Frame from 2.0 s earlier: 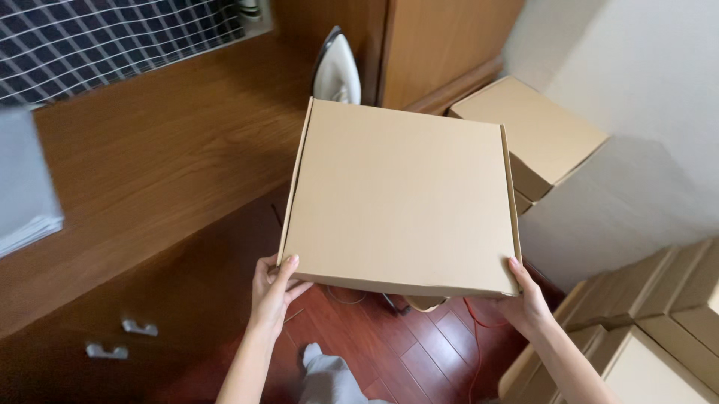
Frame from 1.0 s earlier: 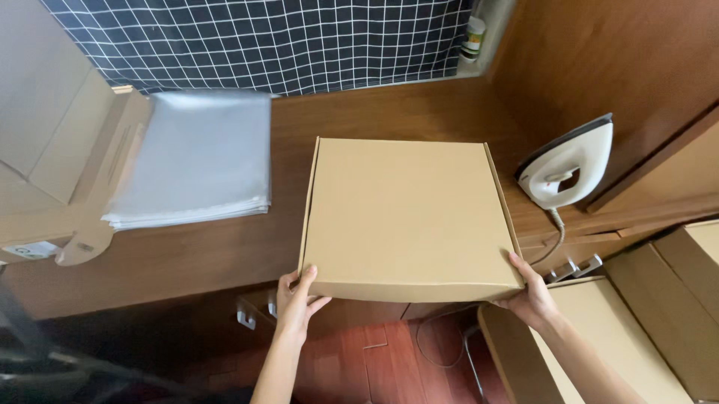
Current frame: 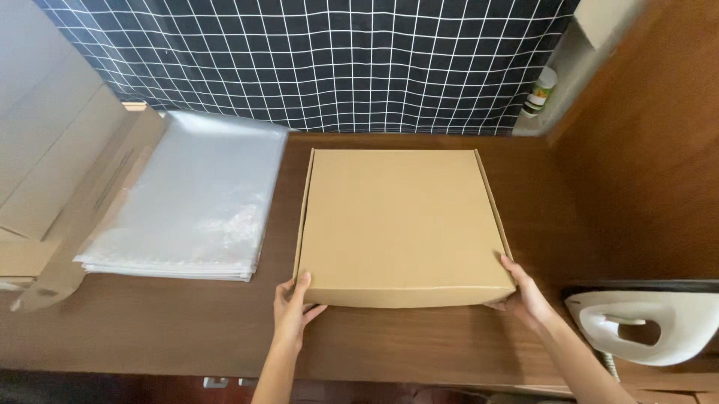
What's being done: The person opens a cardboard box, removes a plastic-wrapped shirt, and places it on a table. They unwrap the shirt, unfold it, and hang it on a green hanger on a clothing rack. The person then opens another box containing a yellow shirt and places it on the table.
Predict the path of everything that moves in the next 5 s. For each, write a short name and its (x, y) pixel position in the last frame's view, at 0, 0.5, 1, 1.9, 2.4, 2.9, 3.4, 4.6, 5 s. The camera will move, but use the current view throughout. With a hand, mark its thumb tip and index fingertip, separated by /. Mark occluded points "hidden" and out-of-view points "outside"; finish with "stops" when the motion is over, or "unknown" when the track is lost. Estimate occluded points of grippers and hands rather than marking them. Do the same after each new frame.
brown cardboard mailer box: (400, 224) (399, 204) (395, 202) (396, 203) (396, 205) (396, 207) (395, 209) (394, 212) (393, 214)
left hand: (306, 274)/(302, 278) (303, 252)/(304, 254) (298, 242)/(301, 244) (304, 240)/(300, 243) (303, 240)/(295, 244) (300, 246)/(284, 246) (298, 245)/(284, 246) (292, 252)/(275, 241) (290, 254)/(278, 240)
right hand: (504, 259)/(491, 258) (507, 242)/(491, 236) (496, 246)/(492, 247) (491, 238)/(497, 247) (485, 239)/(496, 244) (486, 249)/(509, 249) (484, 251)/(505, 252) (491, 268)/(496, 257) (487, 258)/(498, 258)

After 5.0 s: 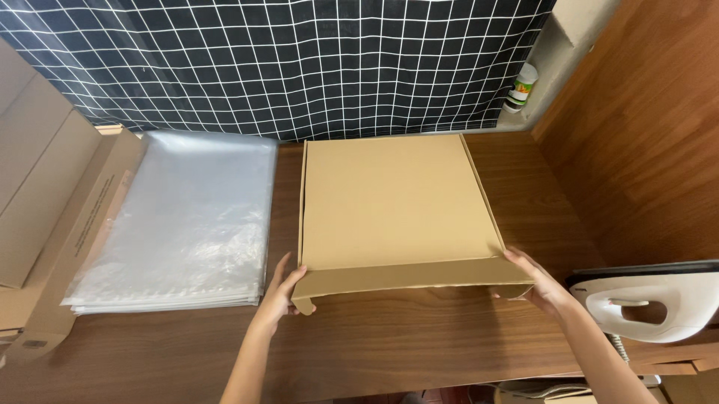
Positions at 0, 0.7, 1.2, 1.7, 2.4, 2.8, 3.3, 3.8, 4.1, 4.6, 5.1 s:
brown cardboard mailer box: (395, 215) (399, 218) (397, 219) (400, 209) (396, 184) stops
left hand: (308, 266)/(288, 254) (290, 252)/(306, 257) (270, 211)/(297, 218) (265, 175)/(278, 152) (278, 109)/(269, 89) (284, 81)/(269, 60) (302, 179)/(285, 158) (345, 215)/(325, 202) (344, 216)/(325, 204) (339, 217)/(318, 202) (332, 209)/(334, 215)
right hand: (503, 249)/(507, 248) (525, 241)/(507, 258) (576, 191)/(522, 205) (569, 159)/(525, 146) (532, 92)/(535, 72) (511, 73)/(522, 52) (490, 151)/(493, 131) (451, 202)/(460, 190) (446, 200)/(461, 191) (460, 198)/(465, 191) (458, 200)/(459, 201)

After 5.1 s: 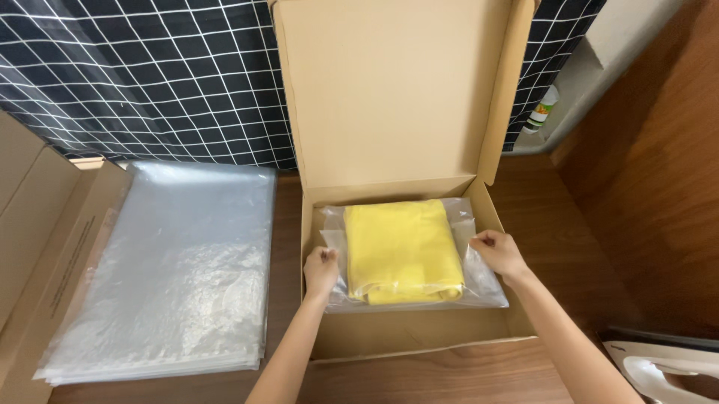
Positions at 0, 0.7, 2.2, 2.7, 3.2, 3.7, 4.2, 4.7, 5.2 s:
brown cardboard mailer box: (404, 229) (404, 229) (404, 229) (404, 229) (404, 229) (404, 229) (401, 218) (410, 223) (420, 266)
folded yellow shirt in clear plastic bag: (403, 251) (345, 261) (184, 232) stops
left hand: (334, 253)/(336, 258) (243, 285)/(248, 282) (111, 242)/(114, 242) (96, 231)/(93, 219) (211, 212)/(213, 196) (295, 178)/(281, 159) (321, 176)/(291, 152) (313, 180)/(268, 150) (278, 265)/(252, 225)
right hand: (473, 242)/(473, 241) (450, 247)/(461, 246) (252, 224)/(258, 225) (246, 220)/(256, 208) (336, 216)/(331, 211) (497, 176)/(494, 163) (489, 166)/(508, 134) (540, 160)/(565, 134) (596, 238)/(604, 210)

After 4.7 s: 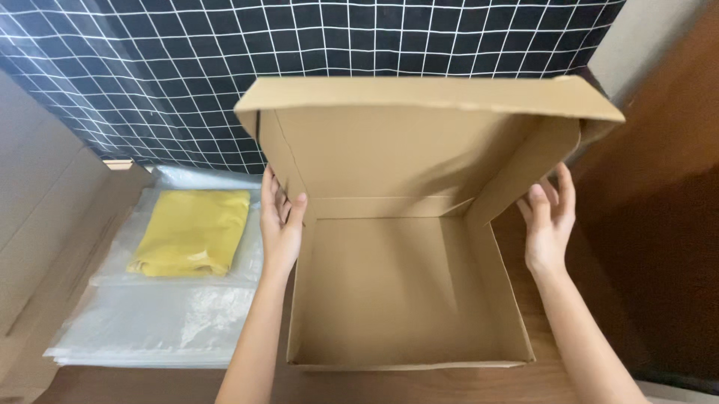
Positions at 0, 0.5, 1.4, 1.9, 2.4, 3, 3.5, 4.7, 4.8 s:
brown cardboard mailer box: (404, 241) (407, 285) (404, 300) (406, 292) (409, 293) (425, 294) (432, 286) stops
left hand: (308, 193)/(269, 162) (259, 270)/(239, 230) (274, 401)/(286, 367) outside/(302, 383) outside/(304, 381) (311, 398)/(284, 349) (295, 395)/(278, 340) (312, 380)/(286, 344) (310, 383)/(270, 343)
right hand: (533, 187)/(560, 162) (580, 269)/(592, 240) outside/(542, 367) outside/(533, 374) outside/(536, 375) (597, 373)/(603, 326) (654, 382)/(625, 310) (585, 350)/(604, 319) (598, 340)/(596, 322)

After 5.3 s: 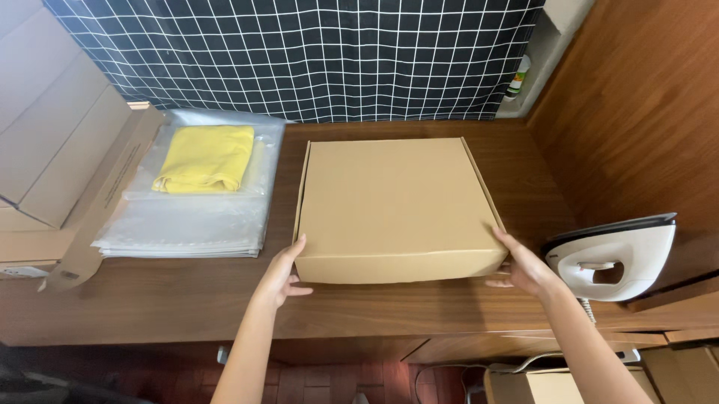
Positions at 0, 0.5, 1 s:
left hand: (305, 231)/(295, 246) (309, 265)/(301, 261) (293, 303)/(286, 281)
right hand: (493, 222)/(492, 237) (508, 239)/(501, 228) (522, 256)/(508, 245)

